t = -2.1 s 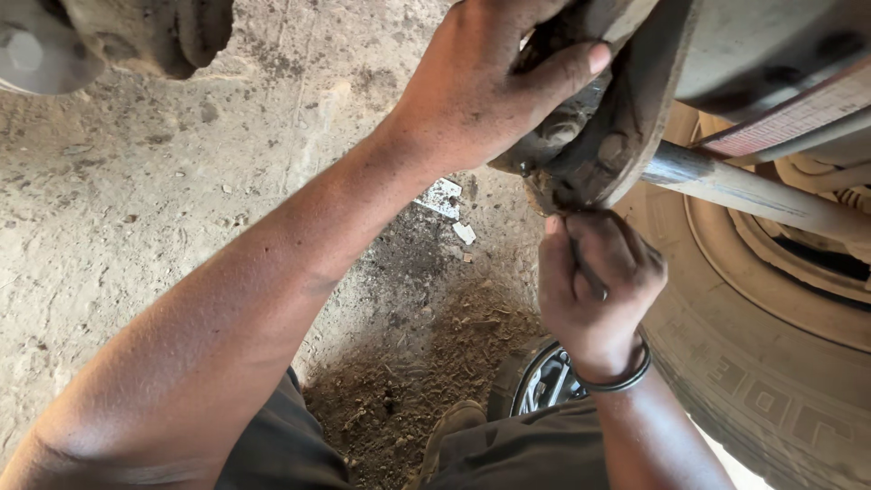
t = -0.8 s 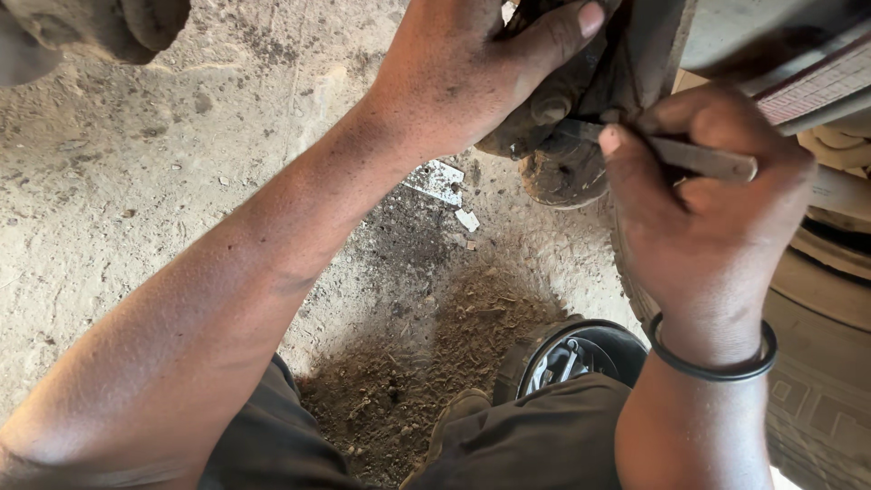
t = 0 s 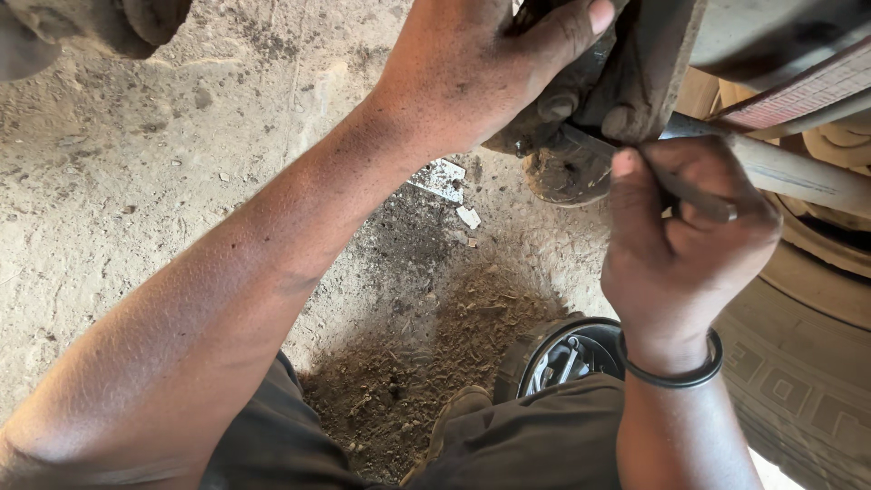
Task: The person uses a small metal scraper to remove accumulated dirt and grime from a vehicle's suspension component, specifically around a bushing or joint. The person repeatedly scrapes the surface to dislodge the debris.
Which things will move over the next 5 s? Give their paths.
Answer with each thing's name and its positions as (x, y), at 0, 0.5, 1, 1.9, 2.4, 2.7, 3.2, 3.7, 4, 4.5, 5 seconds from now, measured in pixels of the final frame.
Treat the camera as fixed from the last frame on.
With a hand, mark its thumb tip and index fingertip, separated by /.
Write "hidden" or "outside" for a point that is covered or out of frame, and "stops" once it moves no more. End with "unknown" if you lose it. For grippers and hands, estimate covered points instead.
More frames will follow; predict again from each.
small flat metal scraper: (653, 171) (646, 151) (659, 173) (620, 203) (650, 244) (620, 256) (497, 228) (497, 223) (522, 215) (515, 224) (502, 245)
left hand: (589, 24)/(575, 6) (597, 13)/(584, 3) (581, 15)/outside (606, 23)/(583, 2) (601, 26)/outside (581, 219)/(565, 246) (502, 172)/(514, 182) (521, 169)/(527, 190) (541, 178)/(535, 214) (529, 176)/(528, 210) (522, 163)/(531, 195)
right hand: (627, 158)/(629, 177) (617, 139)/(626, 139) (622, 149)/(624, 165) (600, 164)/(599, 189) (643, 241)/(649, 236) (594, 237)/(610, 230) (488, 283)/(491, 295) (480, 257)/(476, 282) (484, 281)/(489, 306) (485, 276)/(489, 305) (493, 270)/(490, 297)

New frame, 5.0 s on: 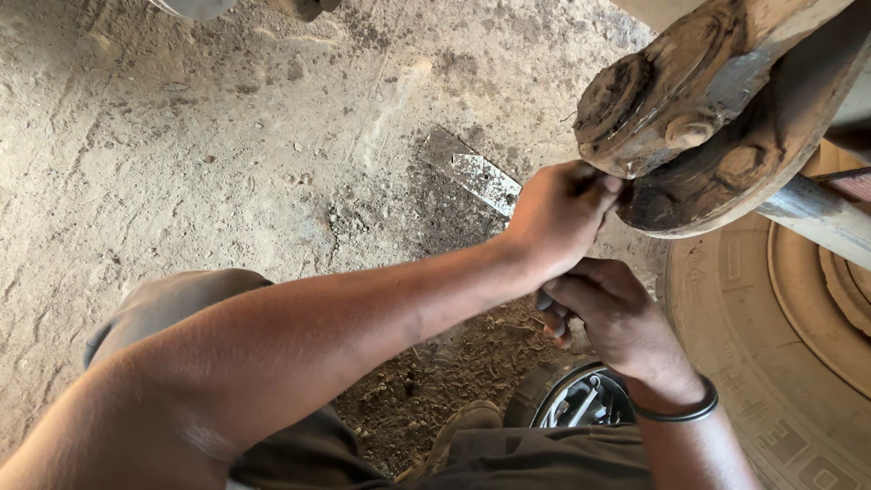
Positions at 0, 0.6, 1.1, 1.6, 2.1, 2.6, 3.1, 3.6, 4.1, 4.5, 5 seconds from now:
small flat metal scraper: (572, 259) (600, 252) (610, 261) (573, 268) (555, 200) hidden hidden hidden hidden hidden hidden
left hand: (613, 182)/(611, 216) (632, 186)/(638, 207) (646, 202)/(628, 241) (627, 211)/(625, 218) (579, 172)/(584, 182) (574, 178)/(588, 185) (567, 141)/(569, 131) (577, 167)/(591, 165) (581, 162)/(581, 176) (579, 170)/(575, 179) (565, 176)/(563, 185)
right hand: (557, 281)/(548, 307) (601, 276)/(582, 311) (618, 290)/(589, 329) (585, 243)/(556, 272) (521, 236)/(522, 257) (637, 243)/(626, 250) (621, 226)/(621, 228) (626, 227)/(629, 221) (623, 230)/(627, 216) (625, 228)/(633, 210) (621, 233)/(629, 218)

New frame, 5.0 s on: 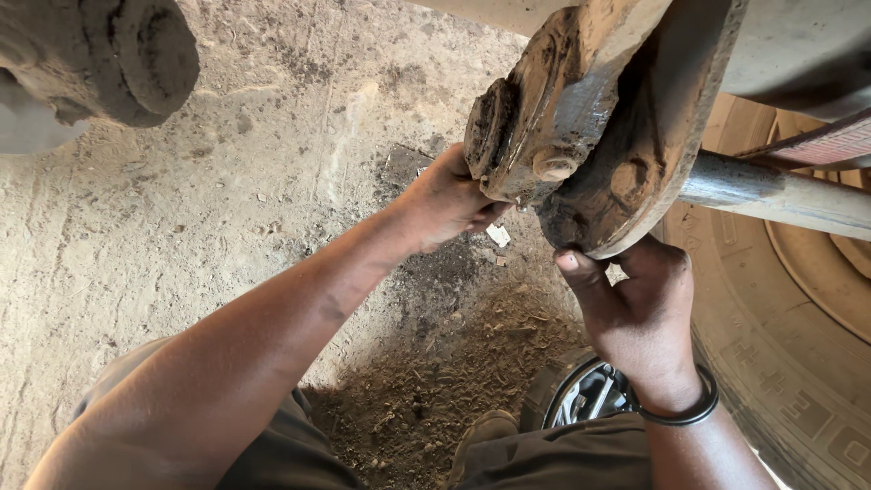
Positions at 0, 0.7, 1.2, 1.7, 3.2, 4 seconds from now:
left hand: (513, 189)/(511, 198) (523, 187)/(522, 170) (510, 182)/(517, 177) (492, 161)/(506, 162) (512, 178)/(515, 178) (525, 177)/(543, 169)
right hand: (560, 250)/(568, 231) (560, 250)/(569, 229) (559, 251)/(567, 227) (557, 252)/(567, 230) (566, 252)/(571, 226) (571, 248)/(580, 245)

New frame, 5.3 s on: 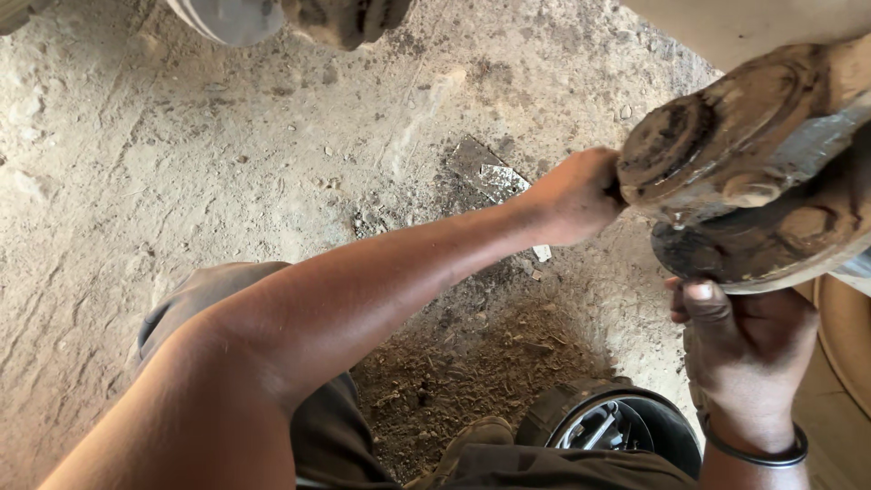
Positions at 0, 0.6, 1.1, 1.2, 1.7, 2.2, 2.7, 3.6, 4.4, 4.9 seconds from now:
small flat metal scraper: hidden (617, 213) (617, 230) (613, 225) (620, 216) (626, 207) (624, 218) (620, 239) (681, 254) (672, 259)
left hand: (630, 190)/(657, 190) (594, 228)/(601, 240) (591, 238)/(591, 253) (589, 237)/(589, 251) (633, 197)/(652, 196) (611, 225)/(620, 240) (634, 200)/(656, 202) (605, 256)/(612, 270) (655, 279)/(658, 306) (660, 282)/(657, 299)
right hand: (692, 275)/(682, 278) (688, 277)/(680, 290) (691, 276)/(685, 279) (691, 277)/(685, 280) (696, 270)/(690, 268) (690, 269)/(688, 278) (688, 272)/(682, 281) (688, 278)/(683, 275) (633, 338)/(609, 321) (650, 346)/(622, 348)

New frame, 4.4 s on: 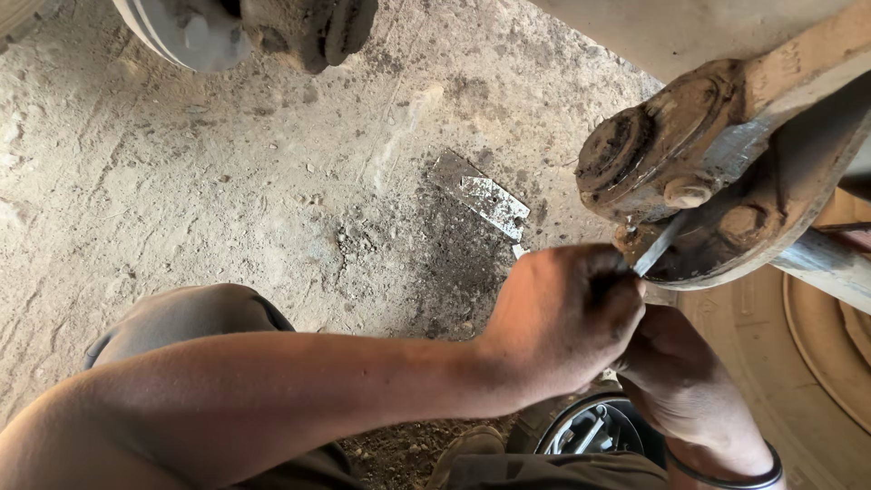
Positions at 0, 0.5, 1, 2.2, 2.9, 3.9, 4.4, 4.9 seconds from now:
small flat metal scraper: (646, 261) (642, 265) (651, 261) (668, 260) hidden (733, 323) (764, 300) (788, 276)
left hand: (623, 287)/(627, 313) (628, 288)/(627, 306) (644, 282)/(635, 291) (673, 284)/(650, 317) (741, 302)/(753, 269) (590, 279)/(519, 262) (606, 223)/(619, 164) (609, 215)/(614, 157)
right hand: (608, 344)/(586, 327) (624, 351)/(598, 354) (618, 348)/(587, 350) (633, 356)/(618, 329) (708, 347)/(737, 322) (715, 325)/(730, 310) (762, 284)/(768, 272) (851, 222)/(838, 231)

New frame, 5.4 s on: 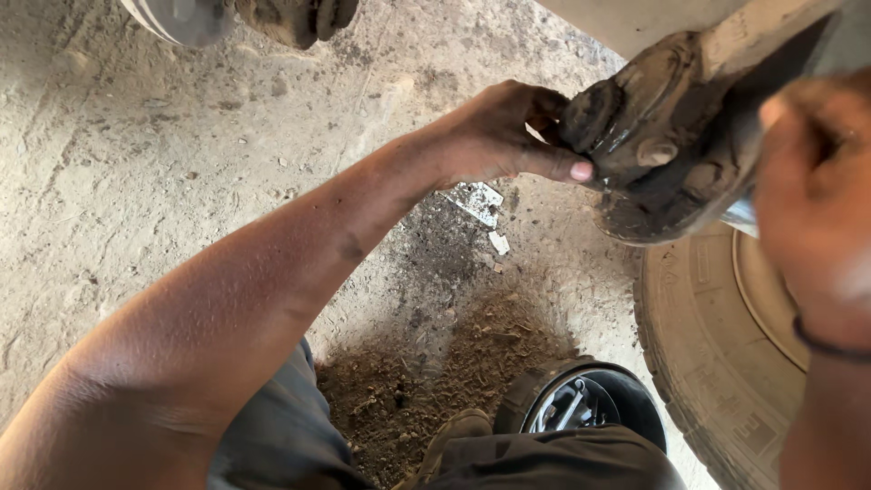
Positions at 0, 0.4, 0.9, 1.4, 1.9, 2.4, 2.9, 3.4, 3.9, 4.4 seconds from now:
small flat metal scraper: (760, 203) (777, 181) (758, 183) (767, 164) (775, 144) hidden hidden hidden hidden hidden
right hand: (771, 131)/(776, 123) (749, 156)/(751, 162) (751, 183)/(744, 178) (742, 162)/(738, 157) (751, 149)/(754, 160) (759, 134)/(757, 137) (798, 98)/(787, 95) (756, 111)/(754, 99) (780, 128)/(766, 117) (748, 94)/(742, 92)

